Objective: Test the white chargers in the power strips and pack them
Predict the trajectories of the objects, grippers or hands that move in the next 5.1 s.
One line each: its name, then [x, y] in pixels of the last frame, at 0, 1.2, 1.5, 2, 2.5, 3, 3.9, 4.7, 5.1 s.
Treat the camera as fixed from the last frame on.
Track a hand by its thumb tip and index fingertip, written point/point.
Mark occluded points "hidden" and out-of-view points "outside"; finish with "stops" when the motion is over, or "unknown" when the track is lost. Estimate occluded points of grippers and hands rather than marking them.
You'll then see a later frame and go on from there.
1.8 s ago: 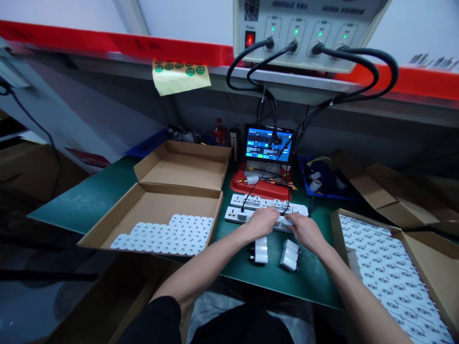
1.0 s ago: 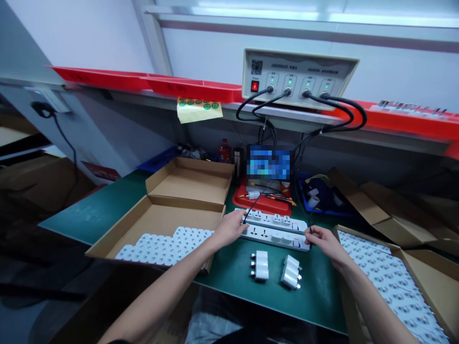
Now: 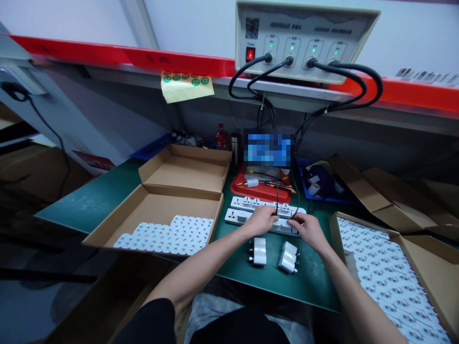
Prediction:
pair of white chargers: hidden hidden [241, 203] [133, 205] [119, 239] [113, 239] stops
white charger: [260, 243] [260, 243] [260, 243] [260, 243] [260, 243] [260, 242] [242, 215] [242, 220] hidden
white charger: [290, 248] [290, 248] [290, 248] [290, 248] [290, 248] [291, 246] [254, 217] hidden hidden
left hand: [277, 217]/[278, 220] [253, 220]/[256, 209] [247, 208]/[249, 201] [141, 206]/[139, 201] [123, 224]/[120, 232] [264, 267]/[271, 254] [240, 215]/[243, 214] [279, 222]/[278, 221] [270, 212]/[270, 216]

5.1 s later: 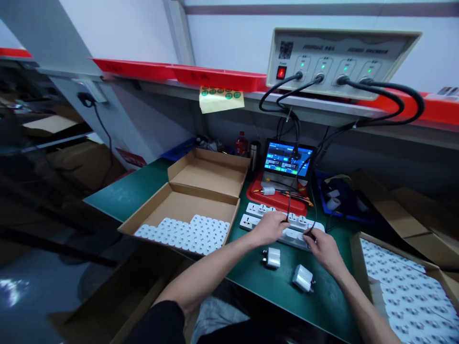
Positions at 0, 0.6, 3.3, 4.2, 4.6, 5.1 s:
black test cable: [289, 206] [263, 200] hidden [265, 205] stops
black test cable: [315, 218] [282, 208] hidden [280, 210] stops
white charger: [273, 253] [273, 253] [253, 242] [287, 233] [291, 235] hidden
white charger: [305, 274] [305, 274] [302, 254] [300, 237] [303, 238] hidden
left hand: [287, 224]/[286, 227] [257, 216]/[257, 220] [260, 255]/[260, 240] [287, 236]/[289, 235] [288, 237]/[292, 236] [256, 220]/[258, 220]
right hand: [305, 235]/[304, 236] [270, 222]/[269, 224] [296, 246]/[296, 240] [306, 244]/[301, 236] [303, 241]/[299, 234] [268, 221]/[268, 224]

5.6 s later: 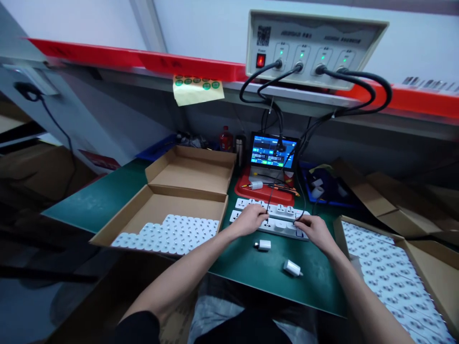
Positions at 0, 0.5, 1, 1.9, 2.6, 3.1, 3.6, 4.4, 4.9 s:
black test cable: [270, 199] [284, 201] stops
white charger: [264, 246] [264, 246] [264, 246] [264, 246] [264, 246] [264, 246] [257, 232] [246, 214] [244, 216]
white charger: [293, 269] [293, 269] [293, 269] [293, 269] [293, 269] [281, 243] [259, 218] [256, 221] [256, 221]
pair of white chargers: hidden hidden hidden [253, 211] [221, 202] [217, 207] [215, 214] stops
left hand: [268, 215]/[264, 222] [281, 220]/[283, 223] [283, 223]/[282, 225] [247, 215]/[250, 210] [223, 204]/[220, 199] [222, 202]/[217, 209] [266, 252]/[267, 250] [244, 214]/[248, 209] [243, 218]/[247, 213]
right hand: [296, 222]/[297, 227] [294, 223]/[294, 227] [297, 220]/[299, 226] [262, 216]/[258, 210] [282, 252]/[280, 242] [282, 246]/[277, 237] [266, 220]/[258, 215] [282, 226]/[280, 220] [295, 223]/[297, 224]

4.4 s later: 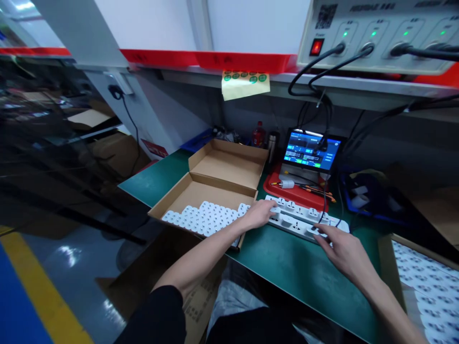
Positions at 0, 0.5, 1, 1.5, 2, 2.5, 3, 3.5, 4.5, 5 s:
black test cable: [323, 210] [323, 210] [323, 210] [308, 198] [286, 194] [287, 198] stops
black test cable: [339, 220] [340, 219] [344, 218] [331, 211] [304, 204] stops
left hand: [274, 213]/[278, 209] [272, 217]/[277, 213] [296, 225]/[296, 218] [303, 216]/[303, 220] [279, 210]/[279, 214] [278, 213]/[276, 217] [291, 213]/[287, 206] [312, 232]/[317, 229] [240, 199]/[234, 207] outside
right hand: [317, 234]/[314, 226] [333, 233]/[334, 235] [333, 231]/[332, 234] [317, 225]/[316, 230] [292, 216]/[291, 220] [292, 217]/[292, 221] [312, 230]/[310, 219] [339, 233]/[332, 223] unknown

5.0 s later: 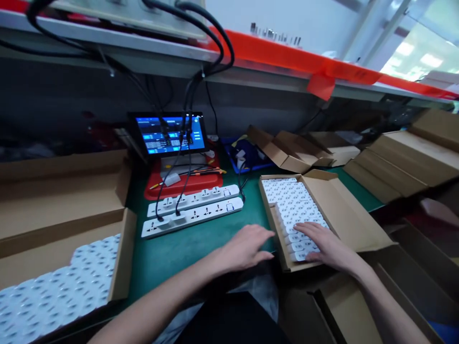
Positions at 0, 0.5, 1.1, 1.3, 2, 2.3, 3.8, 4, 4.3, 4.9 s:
row of four white chargers: hidden hidden [295, 246] [259, 234] [192, 246] [193, 246] [137, 238] [179, 245] [181, 251] [179, 251]
row of four white chargers: hidden hidden hidden [285, 215] [280, 211] [218, 241] hidden [203, 239] [208, 245] [206, 244]
left hand: [271, 255]/[274, 236] [298, 264]/[296, 220] [296, 263]/[297, 235] [260, 253]/[262, 224] [205, 266]/[197, 235] [209, 260]/[202, 228] [171, 248]/[152, 208] [217, 270]/[185, 219] [216, 278]/[182, 223] [214, 277]/[185, 223]
right hand: [308, 252]/[294, 227] [295, 249]/[289, 230] [308, 223]/[304, 216] [291, 226]/[280, 205] [285, 215]/[278, 198] [225, 251]/[232, 219] unknown

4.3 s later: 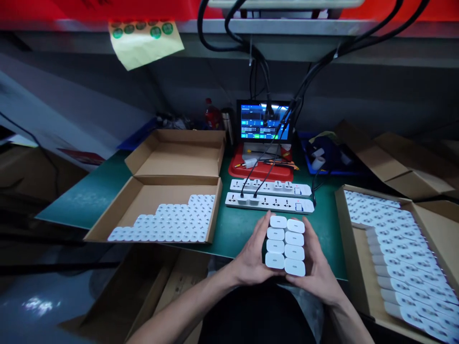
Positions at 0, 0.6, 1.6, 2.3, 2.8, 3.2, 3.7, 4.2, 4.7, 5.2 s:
row of four white chargers: [275, 242] [273, 240] [267, 246] [258, 231] stops
row of four white chargers: [295, 247] [293, 244] [307, 243] [290, 238] [292, 230] stops
white charger: hidden hidden hidden hidden [302, 243] [306, 250] [302, 265] [306, 270] [302, 262] [295, 255]
left hand: [288, 279]/[267, 212] [287, 277]/[268, 212] [258, 260]/[279, 232] [264, 253]/[266, 215] [287, 265]/[288, 241] [299, 260]/[300, 238] [296, 267]/[304, 258] [297, 268]/[309, 266] [297, 265]/[304, 255] [295, 262]/[299, 254]
right hand: [287, 274]/[304, 220] [285, 270]/[298, 217] [294, 263]/[323, 214] [286, 253]/[282, 227] [307, 253]/[305, 241] [309, 260]/[316, 246] [303, 270]/[306, 262] [296, 269]/[307, 267] [305, 267]/[304, 257] [297, 265]/[295, 253]

